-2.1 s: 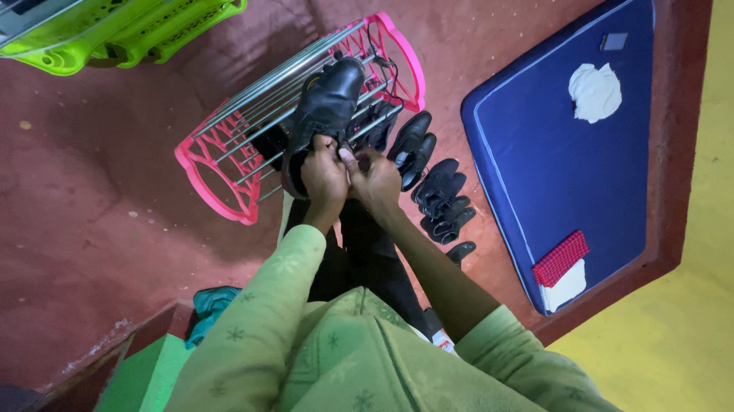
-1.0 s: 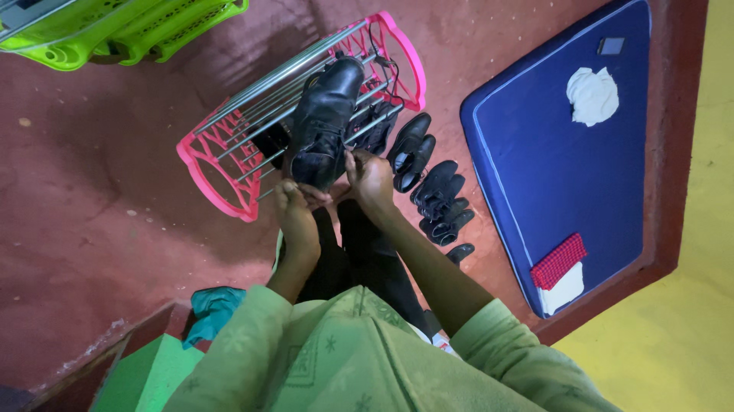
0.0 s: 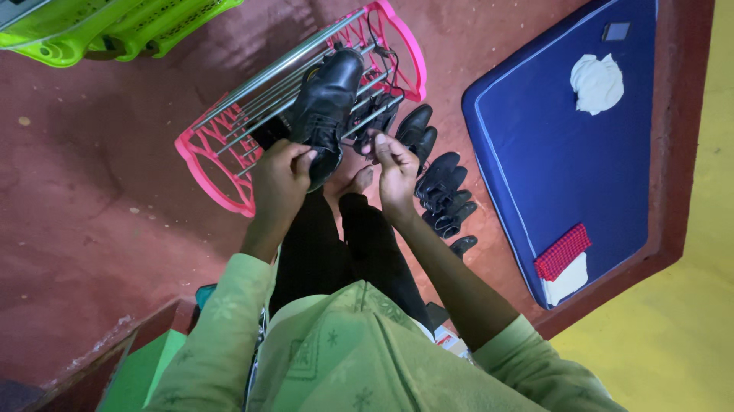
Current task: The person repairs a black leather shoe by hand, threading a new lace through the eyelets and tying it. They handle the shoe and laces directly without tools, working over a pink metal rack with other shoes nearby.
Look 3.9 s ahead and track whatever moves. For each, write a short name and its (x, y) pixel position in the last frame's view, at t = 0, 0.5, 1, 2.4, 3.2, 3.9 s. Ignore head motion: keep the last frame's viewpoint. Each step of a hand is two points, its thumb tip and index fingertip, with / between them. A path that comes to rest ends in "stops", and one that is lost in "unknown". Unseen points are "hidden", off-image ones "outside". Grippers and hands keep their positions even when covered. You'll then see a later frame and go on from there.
black shoelace: (344, 137) (342, 128) (344, 125) (358, 135) (329, 149) (325, 146)
left hand: (312, 154)/(306, 152) (326, 162)/(330, 159) (321, 153)/(324, 138) (335, 165)/(337, 158) (317, 160)/(317, 150) (312, 156)/(323, 156)
right hand: (379, 140)/(366, 135) (376, 113)/(362, 106) (368, 92)/(363, 83) (398, 126)/(391, 127) (342, 172)/(335, 170) (318, 182)/(313, 181)

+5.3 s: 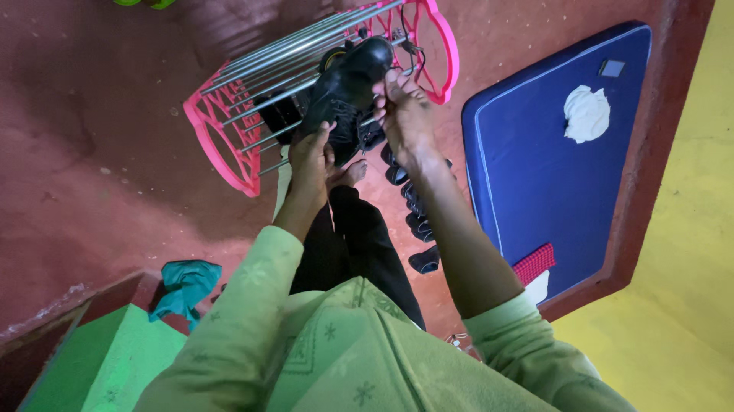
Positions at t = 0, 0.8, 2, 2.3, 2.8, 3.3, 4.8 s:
black shoelace: (358, 114) (363, 115) (376, 113) (377, 119) (361, 133) (353, 129) (355, 118)
left hand: (324, 127)/(331, 136) (337, 123)/(327, 110) (333, 118)/(332, 139) stops
right hand: (391, 78)/(384, 75) (374, 111)/(370, 108) (435, 71)/(428, 66) (445, 99)/(436, 98) (404, 136)/(399, 134) (373, 142)/(363, 139) (373, 102)/(373, 103)

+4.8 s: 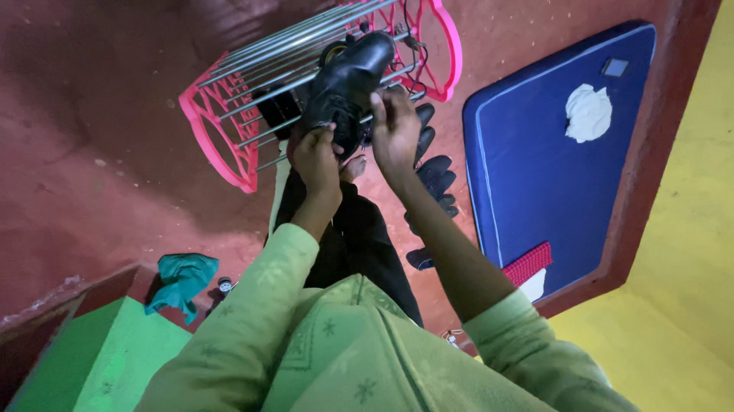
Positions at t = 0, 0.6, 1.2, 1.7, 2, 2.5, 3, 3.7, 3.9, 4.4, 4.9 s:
black leather shoe: (343, 92) (379, 104) (379, 104) (379, 104) (379, 104) (372, 94) (340, 96) (341, 93) (340, 95) (340, 95) (346, 101)
black shoelace: (353, 114) (364, 142) (372, 143) (373, 140) (372, 137) (370, 128) (355, 124) (350, 123) (349, 123) (349, 125) (350, 133)
left hand: (329, 129)/(333, 138) (351, 179)/(359, 179) (365, 195)/(367, 187) (374, 191)/(384, 175) (373, 167)/(373, 160) (376, 155)/(370, 146) (346, 143)/(340, 125) (342, 140)/(342, 125) (346, 141)/(343, 125) (342, 137)/(345, 124) (337, 145)/(337, 135)
right hand: (371, 98)/(371, 99) (367, 161)/(366, 169) (359, 175)/(356, 161) (384, 158)/(384, 148) (373, 175)/(375, 146) (408, 136)/(401, 130) (376, 123)/(374, 116) (363, 138)/(363, 134) (364, 138)/(362, 132) (359, 135)/(359, 130) (363, 159)/(373, 130)

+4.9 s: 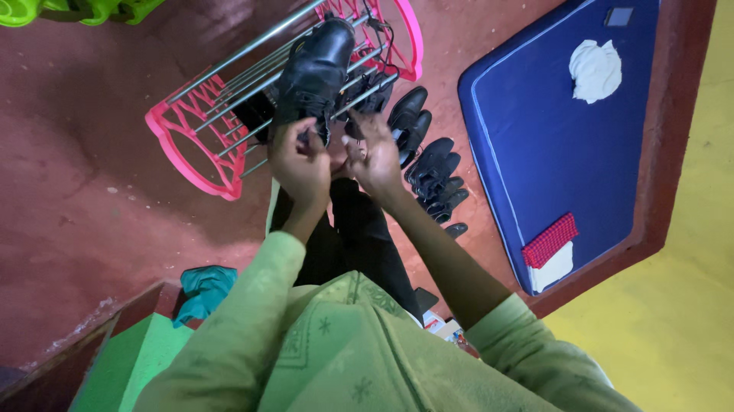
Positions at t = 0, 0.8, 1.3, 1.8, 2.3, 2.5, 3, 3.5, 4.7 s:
black shoelace: (326, 117) (314, 120) (312, 121) (301, 118) (302, 115) (302, 118) (305, 114) (302, 113) (323, 122)
left hand: (314, 130)/(313, 120) (277, 146)/(271, 146) (306, 134)/(302, 133) (274, 103)/(285, 93) (295, 128)/(293, 98) (292, 130)/(294, 102) (294, 122)/(299, 104) (299, 110)/(296, 94) (314, 118)/(314, 112)
right hand: (343, 141)/(349, 112) (335, 161)/(330, 146) (322, 153)/(317, 146) (311, 126)/(309, 118) (311, 137)/(310, 129) (310, 140)/(307, 131) (312, 125)/(306, 117) (297, 122)/(301, 117) (328, 137)/(334, 129)

